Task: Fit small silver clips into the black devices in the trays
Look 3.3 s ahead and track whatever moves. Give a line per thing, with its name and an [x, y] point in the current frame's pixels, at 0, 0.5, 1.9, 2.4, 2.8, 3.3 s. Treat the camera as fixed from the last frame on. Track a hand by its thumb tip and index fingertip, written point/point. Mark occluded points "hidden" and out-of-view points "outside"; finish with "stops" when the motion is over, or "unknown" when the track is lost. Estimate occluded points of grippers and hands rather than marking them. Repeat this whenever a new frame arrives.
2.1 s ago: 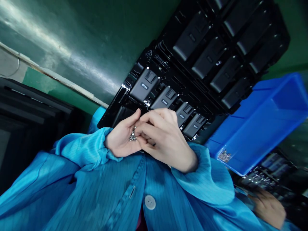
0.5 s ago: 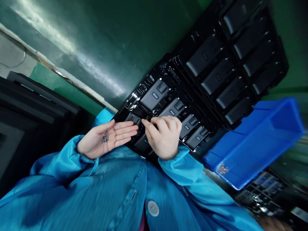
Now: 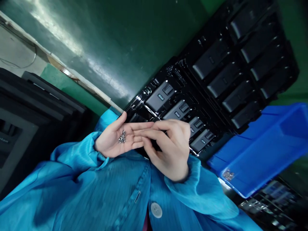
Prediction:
bunch of small silver clips: [122, 138] [134, 141] hidden hidden hidden [114, 141]
small silver clip: hidden hidden [153, 128] [151, 128] [148, 132] [137, 112]
left hand: [129, 112]/[155, 126] [138, 112]/[157, 132] [157, 130]/[156, 129] [152, 127]/[153, 128] [144, 131]/[149, 130] [126, 133]/[137, 127]
right hand: [147, 133]/[142, 132] [140, 132]/[137, 135] [158, 127]/[156, 129] [154, 127]/[153, 129] [153, 127]/[151, 131] [139, 110]/[140, 114]

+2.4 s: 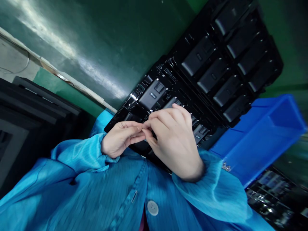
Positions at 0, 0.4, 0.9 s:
small silver clip: [144, 127] [140, 130] [130, 112]
left hand: [144, 126]/[146, 127] [137, 130]/[143, 129] [120, 133]/[131, 126]
right hand: [146, 125]/[146, 128] [145, 126]/[143, 130] [132, 110]/[134, 114]

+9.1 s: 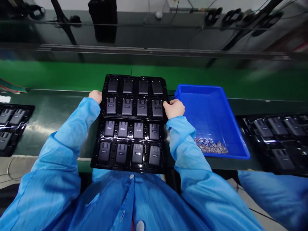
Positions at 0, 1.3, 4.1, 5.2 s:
black tray of eight devices: [130, 143] [129, 141] [132, 155] [130, 150]
left hand: [101, 94]/[101, 97] [102, 104]/[102, 107] [88, 148]/[94, 142] [96, 122]/[101, 116]
right hand: [165, 103]/[167, 104] [165, 123]/[166, 114] [167, 144]/[165, 141] [170, 129]/[175, 118]

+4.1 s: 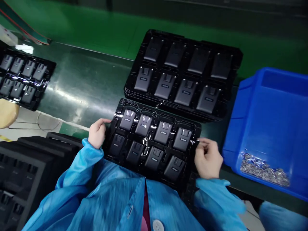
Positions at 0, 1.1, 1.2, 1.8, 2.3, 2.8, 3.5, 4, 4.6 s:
bunch of small silver clips: hidden hidden hidden [155, 153] [156, 154] [158, 156] [162, 153] stops
small silver clip: hidden hidden hidden hidden hidden [201, 137] [195, 130] [193, 131] hidden
left hand: [103, 123]/[110, 118] [120, 95]/[126, 88] [134, 112]/[141, 107] [156, 131]/[178, 135] [157, 133]/[180, 138] [166, 140]/[183, 145] [171, 138]/[183, 142] [169, 135]/[186, 142] [165, 134]/[184, 139]
right hand: [200, 144]/[198, 139] [215, 128]/[231, 115] [220, 137]/[229, 123] [167, 155]/[166, 155] [165, 154]/[165, 157] [206, 137]/[205, 138] [197, 130]/[193, 131] [200, 138]/[193, 130] [172, 152]/[170, 151]

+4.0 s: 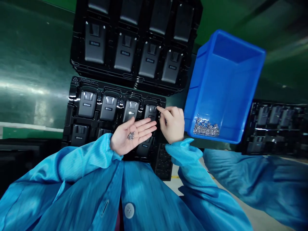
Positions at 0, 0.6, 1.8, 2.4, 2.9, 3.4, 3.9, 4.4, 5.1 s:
bunch of small silver clips: [131, 136] [131, 136] hidden hidden [133, 136] [126, 139] [128, 140] [128, 145] [124, 143]
left hand: [134, 117]/[151, 120] [130, 116]/[148, 118] [143, 125]/[149, 120] [144, 126]/[150, 120] [138, 120]/[151, 121] [124, 117]/[146, 125] [125, 120]/[144, 127] [128, 120]/[151, 128] [126, 120]/[144, 129]
right hand: [163, 114]/[157, 107] [136, 134]/[135, 133] [148, 104]/[147, 107] [148, 109]/[146, 107] [155, 112]/[148, 102] [134, 130]/[132, 129] [137, 130]/[138, 131] [139, 135]/[137, 136] [138, 132]/[136, 135]

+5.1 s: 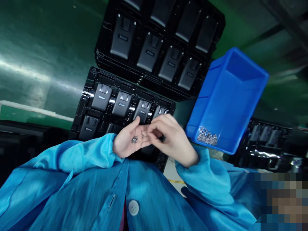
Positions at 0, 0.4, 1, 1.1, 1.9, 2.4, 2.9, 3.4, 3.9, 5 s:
bunch of small silver clips: [135, 139] [128, 131] [127, 130] [127, 130] [131, 133] [127, 132] [128, 132] [125, 131] [122, 131] [122, 135]
small silver clip: [147, 132] [152, 105] [150, 105] [150, 105] hidden hidden hidden hidden hidden hidden
small silver clip: hidden hidden hidden hidden [135, 125] [144, 102] [141, 100] hidden hidden hidden
left hand: [139, 117]/[159, 128] [136, 118]/[145, 113] [132, 113]/[143, 113] [130, 110]/[144, 113] [134, 114]/[153, 111] [132, 115]/[144, 115] [132, 115]/[144, 116] [123, 109]/[144, 111] [115, 107]/[142, 108] [122, 109]/[143, 105]
right hand: [152, 131]/[150, 133] [155, 104]/[153, 106] [156, 110]/[149, 105] [156, 111]/[150, 105] [138, 125]/[136, 126] [146, 98]/[145, 101] [142, 98]/[141, 101] [144, 112]/[137, 108] [127, 128]/[126, 130] [124, 129]/[121, 129]

